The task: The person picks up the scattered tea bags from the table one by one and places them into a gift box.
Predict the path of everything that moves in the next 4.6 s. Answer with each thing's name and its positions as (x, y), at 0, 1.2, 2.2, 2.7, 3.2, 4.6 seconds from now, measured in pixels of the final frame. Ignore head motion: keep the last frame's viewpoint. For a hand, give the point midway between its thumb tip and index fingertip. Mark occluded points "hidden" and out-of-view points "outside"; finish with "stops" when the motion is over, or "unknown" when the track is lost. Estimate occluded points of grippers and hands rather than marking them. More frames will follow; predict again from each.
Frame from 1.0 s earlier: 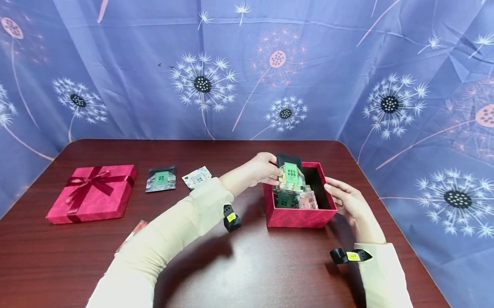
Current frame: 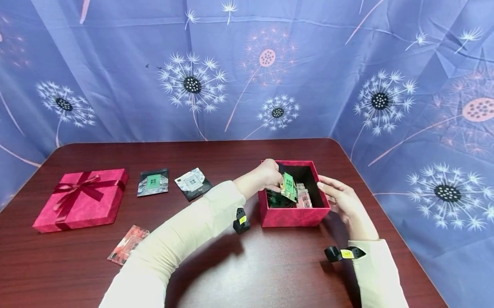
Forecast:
green and yellow tea bag: (288, 185) (282, 191) (277, 195) stops
white and black tea bag: (193, 184) (193, 184) (193, 184) (193, 184) (190, 185) (184, 176)
left hand: (284, 179) (278, 170) (237, 163) (213, 164) (197, 173) (191, 173)

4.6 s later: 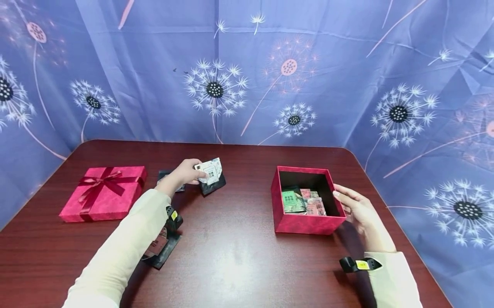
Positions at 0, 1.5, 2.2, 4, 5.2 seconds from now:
white and black tea bag: (210, 176) (281, 173) (305, 185) hidden (308, 200)
left hand: (208, 174) (272, 167) (300, 179) unknown

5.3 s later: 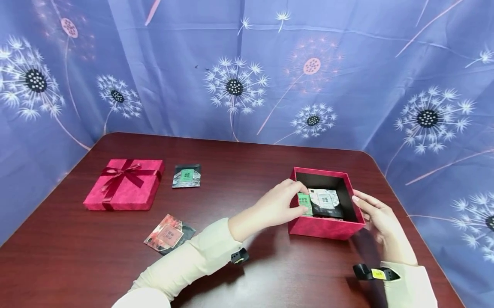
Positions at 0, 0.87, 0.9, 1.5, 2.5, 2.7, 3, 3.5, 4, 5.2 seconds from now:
red and black tea bag: (170, 235) (170, 235) (170, 235) (170, 235) (170, 236) (170, 236) (171, 236) (169, 238) (172, 232) (201, 212)
left hand: (311, 204) (257, 243) (254, 244) (211, 236) (160, 239) (159, 242) (161, 242) (165, 242) (170, 235) (193, 211)

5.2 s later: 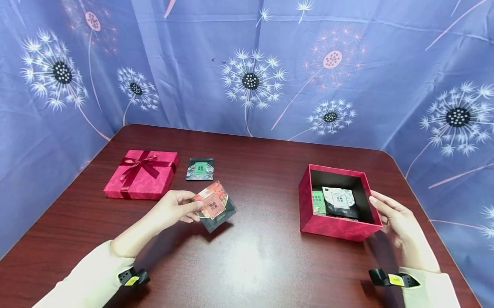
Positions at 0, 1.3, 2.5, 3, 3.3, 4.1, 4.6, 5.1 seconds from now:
red and black tea bag: (215, 206) (285, 171) (339, 188) (333, 201) (328, 201) (323, 208) stops
left hand: (206, 205) (275, 165) (329, 177) (327, 190) (326, 193) (308, 171) (261, 151) (228, 152)

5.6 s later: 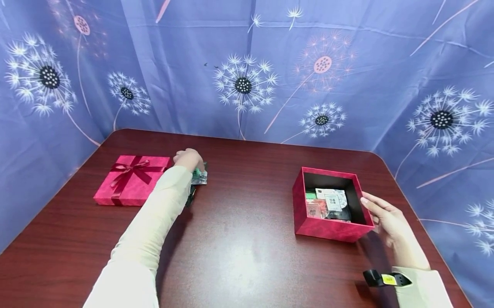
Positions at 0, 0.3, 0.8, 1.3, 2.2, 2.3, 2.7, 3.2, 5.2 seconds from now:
green and gray tea bag: (198, 175) (196, 174) (196, 173) (197, 175) (223, 171) (230, 169) (251, 167) (276, 169) (341, 202)
left hand: (198, 163) (194, 170) (191, 169) (192, 175) (215, 170) (221, 168) (242, 166) (267, 168) (335, 196)

